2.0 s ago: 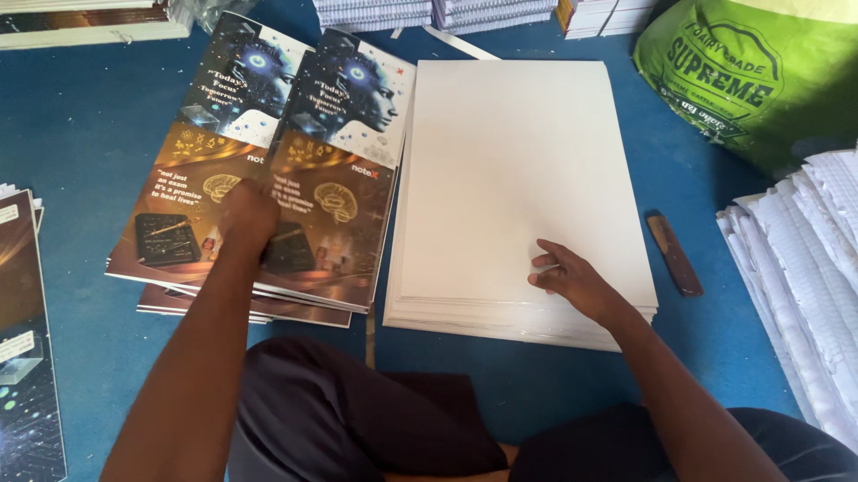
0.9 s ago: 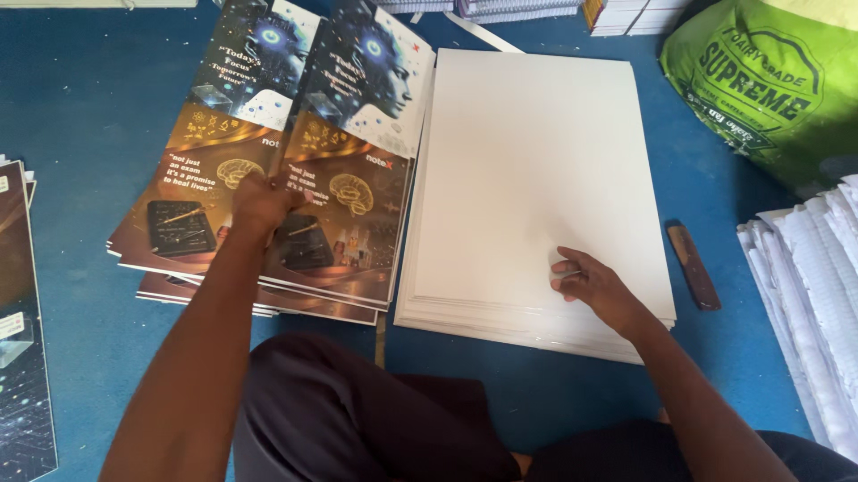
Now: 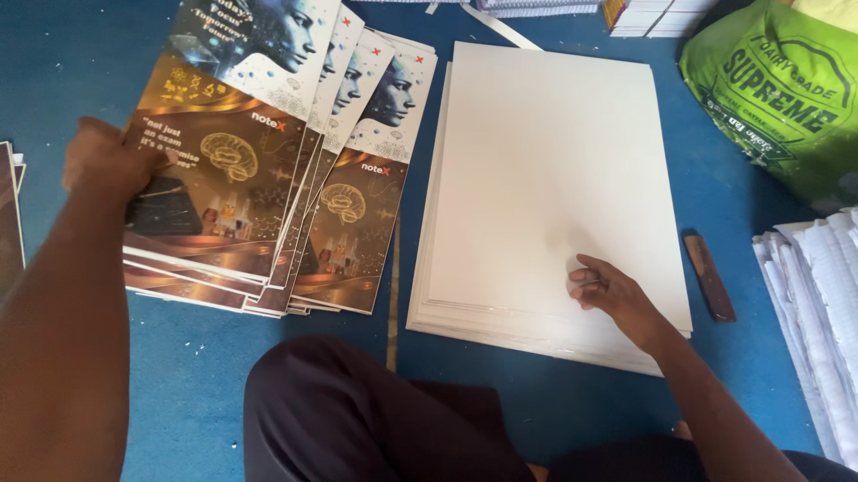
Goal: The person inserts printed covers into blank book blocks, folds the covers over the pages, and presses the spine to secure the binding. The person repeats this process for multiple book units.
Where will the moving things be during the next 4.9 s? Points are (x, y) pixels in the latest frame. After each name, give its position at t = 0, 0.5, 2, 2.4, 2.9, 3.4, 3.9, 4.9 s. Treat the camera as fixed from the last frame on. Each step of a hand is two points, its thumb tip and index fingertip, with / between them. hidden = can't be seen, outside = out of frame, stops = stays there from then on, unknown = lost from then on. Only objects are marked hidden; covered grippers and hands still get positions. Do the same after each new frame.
bunch of folded printed covers: (231, 120) (242, 135) (254, 145) stops
left hand: (169, 157)/(108, 139) (193, 203)/(187, 162) (422, 223)/(426, 224) (444, 258)/(430, 241) (443, 258)/(432, 243) (446, 245)/(437, 232) (444, 248)/(444, 253) (521, 281)/(518, 284)
right hand: (579, 291)/(580, 260) (578, 287)/(579, 257) (620, 284)/(645, 258) (660, 296)/(677, 301) (661, 298)/(686, 295) (673, 296)/(697, 285) (677, 293)/(687, 293) (669, 303)/(682, 297)

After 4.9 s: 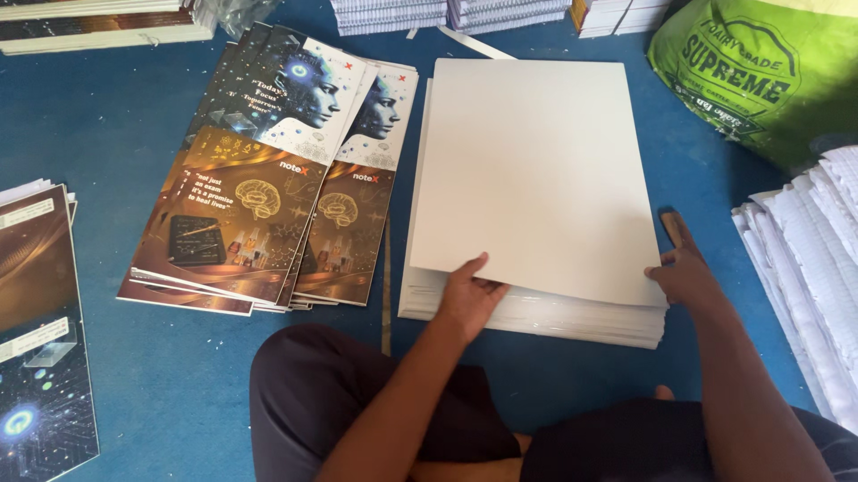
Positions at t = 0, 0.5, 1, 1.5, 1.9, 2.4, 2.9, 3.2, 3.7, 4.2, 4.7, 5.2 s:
printed cover sheet with white reverse: (534, 174) (533, 172) (530, 171) (525, 171) (537, 174) (544, 179) (560, 177) (547, 179) (535, 148) (515, 150) (511, 155) (511, 161)
left hand: (486, 254)/(493, 261) (564, 278)/(561, 285) (596, 281)/(603, 285) (567, 281)/(581, 287) (402, 246)/(401, 239) (428, 243)/(417, 219) (455, 247)/(447, 219) (459, 242)/(448, 215) (467, 220)/(471, 215) (467, 206)/(465, 220) (467, 211)/(459, 205) (474, 205)/(450, 193)
right hand: (647, 271)/(661, 265) (645, 265)/(657, 261) (645, 266)/(657, 267) (635, 263)/(642, 261) (651, 258)/(662, 252) (665, 250)/(671, 250) (628, 222)/(650, 223) (534, 242)/(567, 234) (499, 243)/(514, 235) (512, 183)/(522, 166) (518, 169)/(542, 132) (514, 175)/(540, 137)

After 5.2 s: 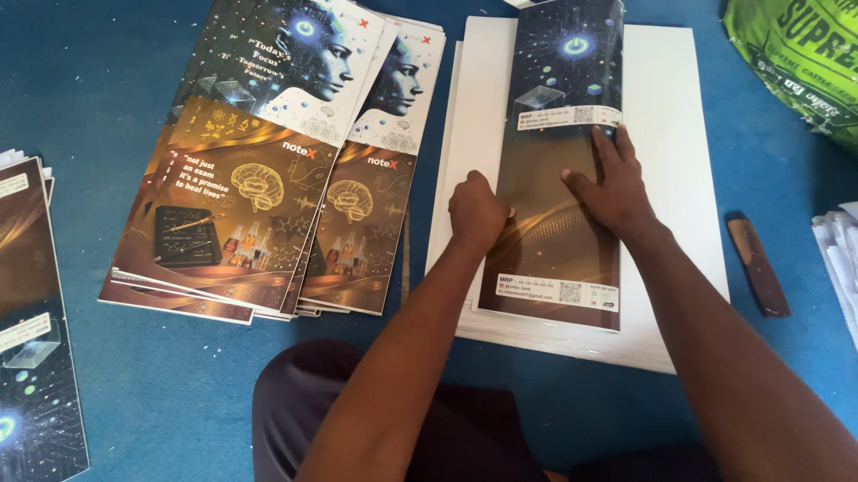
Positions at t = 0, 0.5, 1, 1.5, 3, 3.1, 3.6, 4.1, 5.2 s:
flat brown wooden creasing tool: (757, 266) (757, 266) (757, 266) (757, 266) (757, 266) (757, 266) (755, 263) (734, 190) (641, 124)
left hand: (513, 209)/(485, 193) (507, 213)/(487, 199) (496, 211)/(487, 201) (493, 211)/(489, 194) (534, 216)/(531, 171) (534, 224)/(528, 170) (532, 224)/(531, 166) stops
right hand: (565, 177)/(601, 129) (585, 160)/(606, 124) (581, 168)/(604, 128) (574, 175)/(601, 133) (686, 195)/(699, 171) (721, 218)/(740, 194) (763, 275)/(788, 254) (740, 219)/(749, 205) (650, 153)/(641, 117)

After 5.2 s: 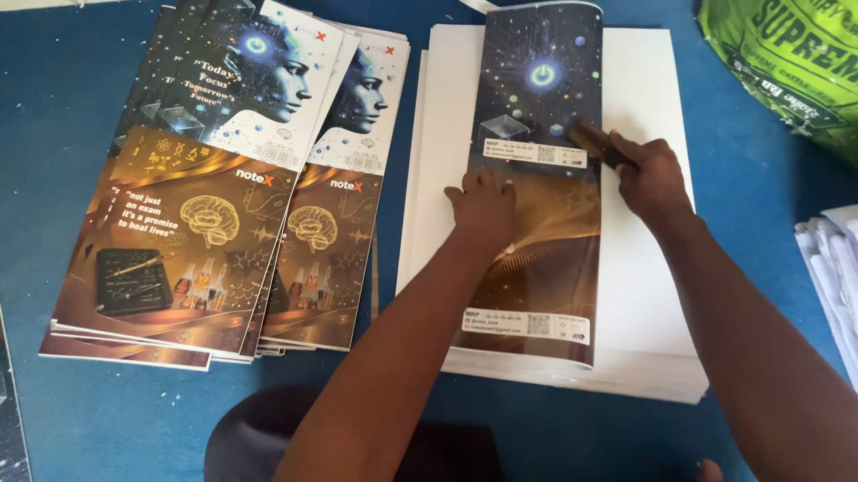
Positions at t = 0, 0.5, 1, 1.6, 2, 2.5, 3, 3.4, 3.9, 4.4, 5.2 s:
flat brown wooden creasing tool: (607, 149) (615, 84) (609, 48) (602, 72) (604, 119) (604, 202) (603, 281) (607, 328) (618, 356) (749, 294) (763, 324)
left hand: (507, 245)/(505, 183) (511, 245)/(507, 181) (506, 241)/(504, 178) (510, 234)/(505, 174) (517, 235)/(506, 166) (515, 233)/(505, 166) (510, 235)/(502, 166) (510, 236)/(502, 166) (509, 237)/(503, 169) (507, 231)/(497, 174) (571, 275)/(542, 264)
right hand: (623, 169)/(613, 132) (628, 108)/(627, 75) (623, 66)/(618, 43) (615, 94)/(613, 62) (615, 140)/(614, 105) (616, 221)/(611, 184) (618, 292)/(604, 257) (621, 339)/(600, 308) (638, 360)/(606, 334) (739, 297)/(759, 269) (597, 318)/(598, 285)

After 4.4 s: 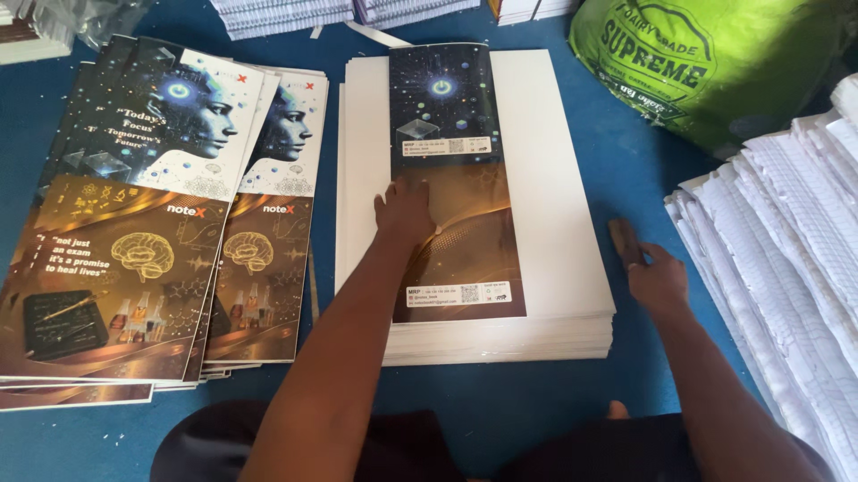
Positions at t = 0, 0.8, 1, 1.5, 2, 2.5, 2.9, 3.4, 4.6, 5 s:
printed cover sheet with white reverse: (449, 171) (455, 172) (450, 172) (434, 167) (347, 151) (223, 182) (219, 199) stops
left hand: (438, 231)/(423, 182) (490, 256)/(468, 253) (525, 249)/(474, 213) (469, 218)/(462, 218) (299, 195)/(290, 159) (145, 230)/(159, 215) (166, 283)/(148, 259) (247, 261)/(245, 251) (361, 282)/(366, 279) (360, 286)/(367, 265)
right hand: (629, 262)/(640, 237) (518, 291)/(517, 265) (512, 286)/(505, 266) (529, 289)/(514, 259) (533, 288)/(526, 264) (543, 282)/(548, 258) (572, 276)/(608, 264) (569, 279)/(606, 271) (573, 279)/(618, 233) (587, 264)/(603, 256)

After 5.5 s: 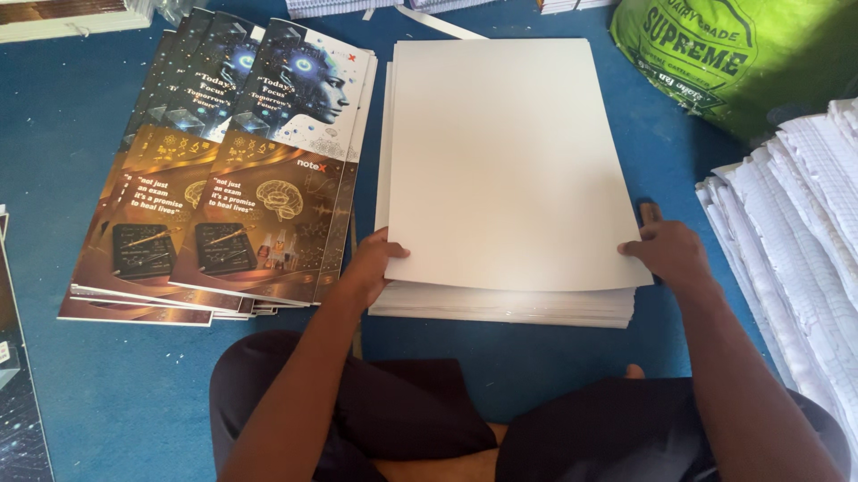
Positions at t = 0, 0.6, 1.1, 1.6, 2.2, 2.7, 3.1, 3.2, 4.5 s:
printed cover sheet with white reverse: (505, 161) (517, 161) (536, 161) (531, 161) (510, 142) (501, 139) (494, 141) (493, 142) (489, 149)
left hand: (405, 250)/(409, 230) (409, 210)/(407, 198) (432, 207)/(429, 187) (439, 215)/(438, 212) (458, 178)/(458, 194) (462, 183)/(454, 195) (452, 183)/(443, 196) (451, 181)/(445, 194) (442, 188)/(424, 177)
right hand: (622, 250)/(640, 246) (641, 233)/(647, 216) (621, 192)/(623, 165) (529, 221)/(539, 185) (474, 235)/(476, 207) (486, 196)/(484, 170) (514, 140)/(534, 104) (515, 136)/(532, 105) (499, 157)/(518, 121)

